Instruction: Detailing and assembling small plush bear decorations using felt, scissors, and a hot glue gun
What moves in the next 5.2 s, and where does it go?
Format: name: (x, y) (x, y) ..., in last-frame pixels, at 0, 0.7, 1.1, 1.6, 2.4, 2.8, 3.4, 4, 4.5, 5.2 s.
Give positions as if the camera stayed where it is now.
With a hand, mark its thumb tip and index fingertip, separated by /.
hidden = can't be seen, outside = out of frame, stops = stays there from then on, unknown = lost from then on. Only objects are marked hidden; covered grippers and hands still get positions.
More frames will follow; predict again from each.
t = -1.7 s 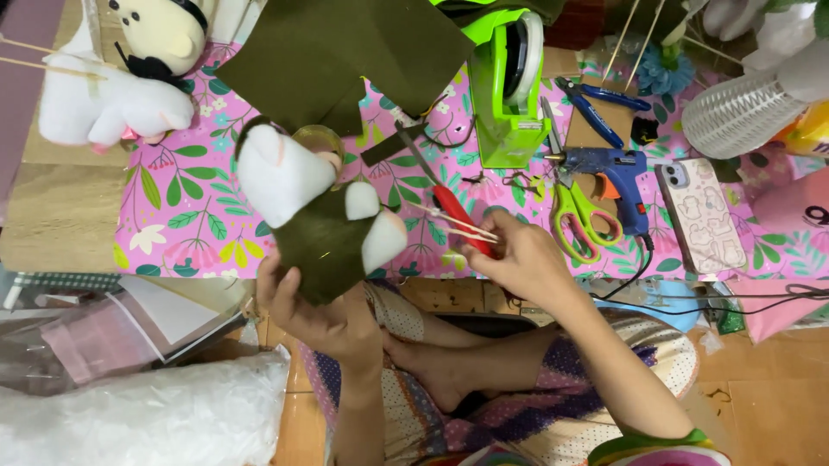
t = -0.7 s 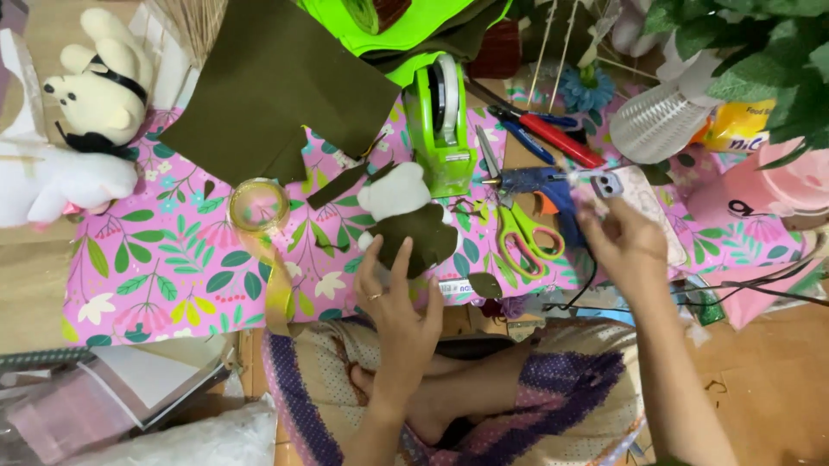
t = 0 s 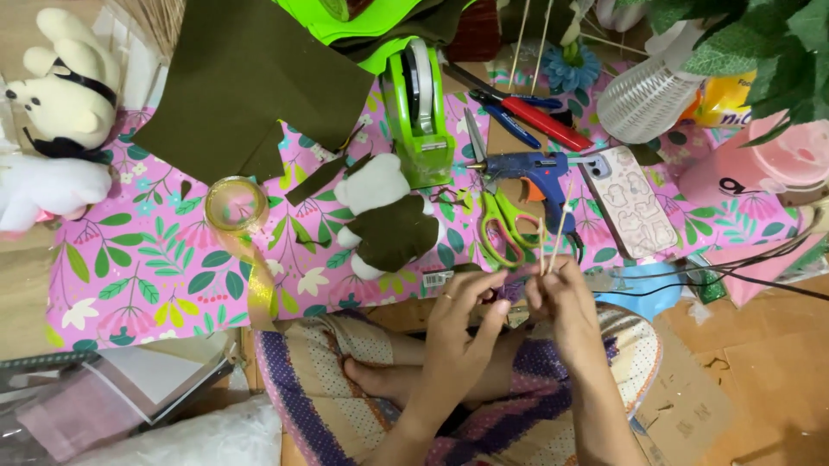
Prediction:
wooden stick: (560, 236) (494, 269) (510, 271) (543, 257) (530, 264) (545, 271) (530, 276) (517, 278) (529, 275) (505, 258)
wooden stick: (541, 246) (481, 274) (505, 283) (501, 290) (496, 299) (507, 324) (493, 302) hidden hidden hidden
left hand: (506, 307)/(505, 273) (496, 288)/(499, 283) (518, 307)/(521, 297) (514, 305)/(523, 301) (505, 303)/(532, 293) (508, 310)/(533, 303) (502, 314)/(527, 297) (501, 305)/(507, 285) (495, 285)/(509, 273) (494, 288)/(498, 272)
right hand: (550, 276)/(529, 271) (516, 325)/(515, 311) (549, 297)/(553, 283) (543, 253)/(546, 256) (536, 259)/(535, 268) (550, 267)/(544, 274) (544, 282)/(544, 265) (520, 287)/(529, 291) (524, 279)/(526, 293) (553, 296)/(557, 319)

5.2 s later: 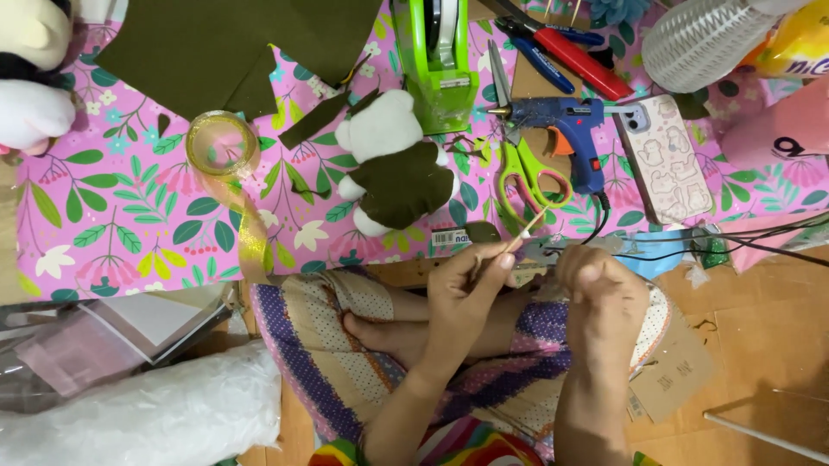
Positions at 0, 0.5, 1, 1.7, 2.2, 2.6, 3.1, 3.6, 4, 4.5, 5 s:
wooden stick: (528, 227) (548, 249) (566, 247) (566, 272) (529, 224) (541, 224) (530, 267) (575, 198) (512, 187) (458, 190) (458, 190)
wooden stick: hidden hidden hidden hidden (481, 259) (498, 271) (496, 287) (491, 258) (497, 234) (479, 223) (483, 214)
blue hot glue gun: (566, 124) (566, 124) (566, 124) (566, 124) (566, 124) (566, 124) (566, 124) (566, 124) (566, 124) (566, 124) (594, 123)
left hand: (511, 262)/(519, 243) (523, 271)/(526, 256) (529, 270)/(534, 258) (531, 269)/(541, 264) (514, 256)/(530, 242) (513, 259)/(538, 239) (507, 257)/(546, 231) (493, 256)/(509, 247) (489, 252)/(514, 218) (467, 251)/(474, 231) (477, 260)/(494, 234)
right hand: (579, 274)/(581, 299) (536, 260)/(547, 240) (554, 256)/(539, 278) (562, 280)/(551, 300) (559, 274)/(549, 263) (573, 255)/(581, 238) (580, 228)/(572, 225) (565, 261)/(579, 209) (531, 240)/(535, 227) (588, 183)/(596, 164) (607, 174)/(619, 151)

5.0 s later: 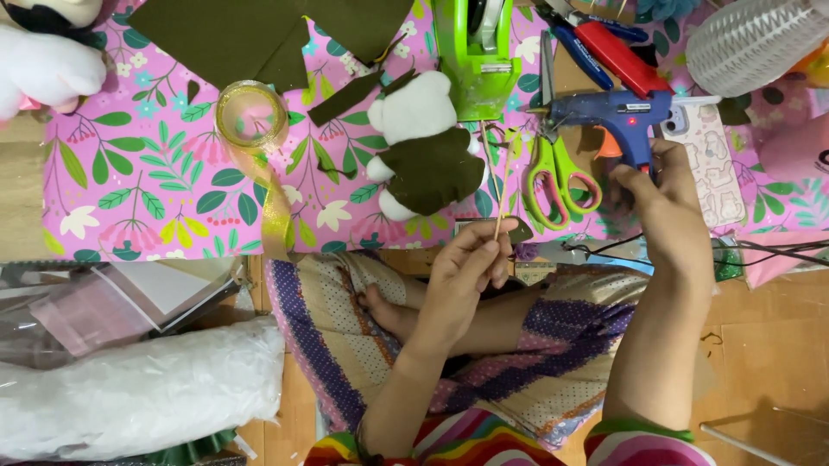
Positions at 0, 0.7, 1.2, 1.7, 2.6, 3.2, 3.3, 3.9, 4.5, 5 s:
wooden stick: (503, 201) (512, 203) (522, 192) (527, 192) (531, 194) (533, 197) (534, 197) (532, 205) (418, 193) (418, 196)
blue hot glue gun: (619, 118) (628, 239) (620, 251) (624, 247) (635, 237) (649, 225) (650, 224) (620, 221) (630, 218) (628, 215)
left hand: (493, 246)/(512, 222) (508, 247)/(511, 221) (508, 240)/(517, 223) (507, 241)/(518, 223) (506, 244)/(518, 226) (506, 249)/(520, 230) (506, 248)/(520, 230) (503, 254)/(519, 239) (431, 233)/(431, 216) (431, 224)/(433, 222)
right hand: (626, 171)/(639, 149) (576, 263)/(569, 229) (576, 285)/(579, 260) (573, 265)/(582, 260) (589, 273)/(597, 255) (615, 259)/(618, 224) (616, 261)/(615, 231) (599, 256)/(595, 229) (609, 247)/(606, 224) (611, 250)/(608, 227)

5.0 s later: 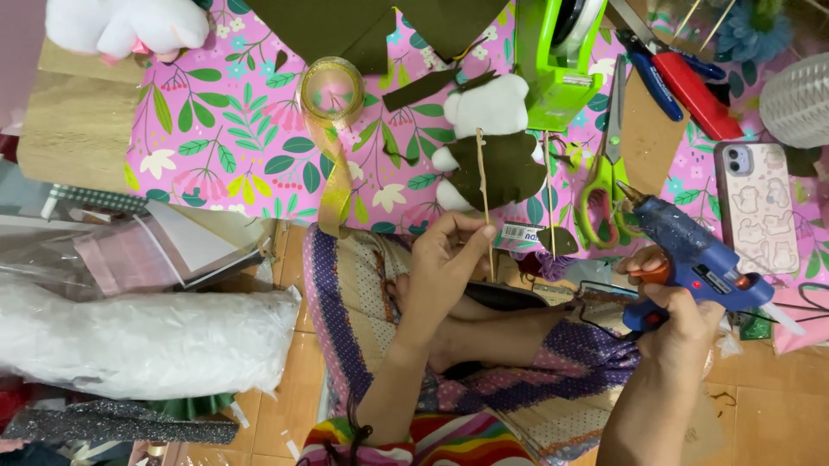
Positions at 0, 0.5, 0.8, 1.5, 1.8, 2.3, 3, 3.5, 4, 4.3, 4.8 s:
wooden stick: (549, 194) (549, 194) (549, 194) (549, 194) (549, 194) (549, 194) (567, 182) (605, 212) (600, 210) (602, 211) (607, 212)
blue hot glue gun: (696, 258) (696, 261) (696, 264) (695, 265) (696, 264) (696, 271) (694, 275) (697, 295) (668, 297) (665, 296) (684, 290)
left hand: (490, 232)/(490, 231) (491, 236)/(487, 239) (487, 236)/(483, 239) (486, 233)/(488, 236) (484, 227)/(486, 229) (476, 243)/(509, 250) (546, 235)/(534, 241) (564, 280)/(574, 278) (552, 269)/(572, 271) stops
right hand: (657, 293)/(659, 270) (659, 295)/(659, 269) (658, 299)/(658, 268) (654, 299)/(657, 276) (657, 299)/(666, 252) (661, 303)/(660, 277) (656, 304)/(659, 279) (659, 328)/(662, 297) (627, 329)/(633, 306) (628, 327)/(634, 307) (643, 295)/(647, 296)

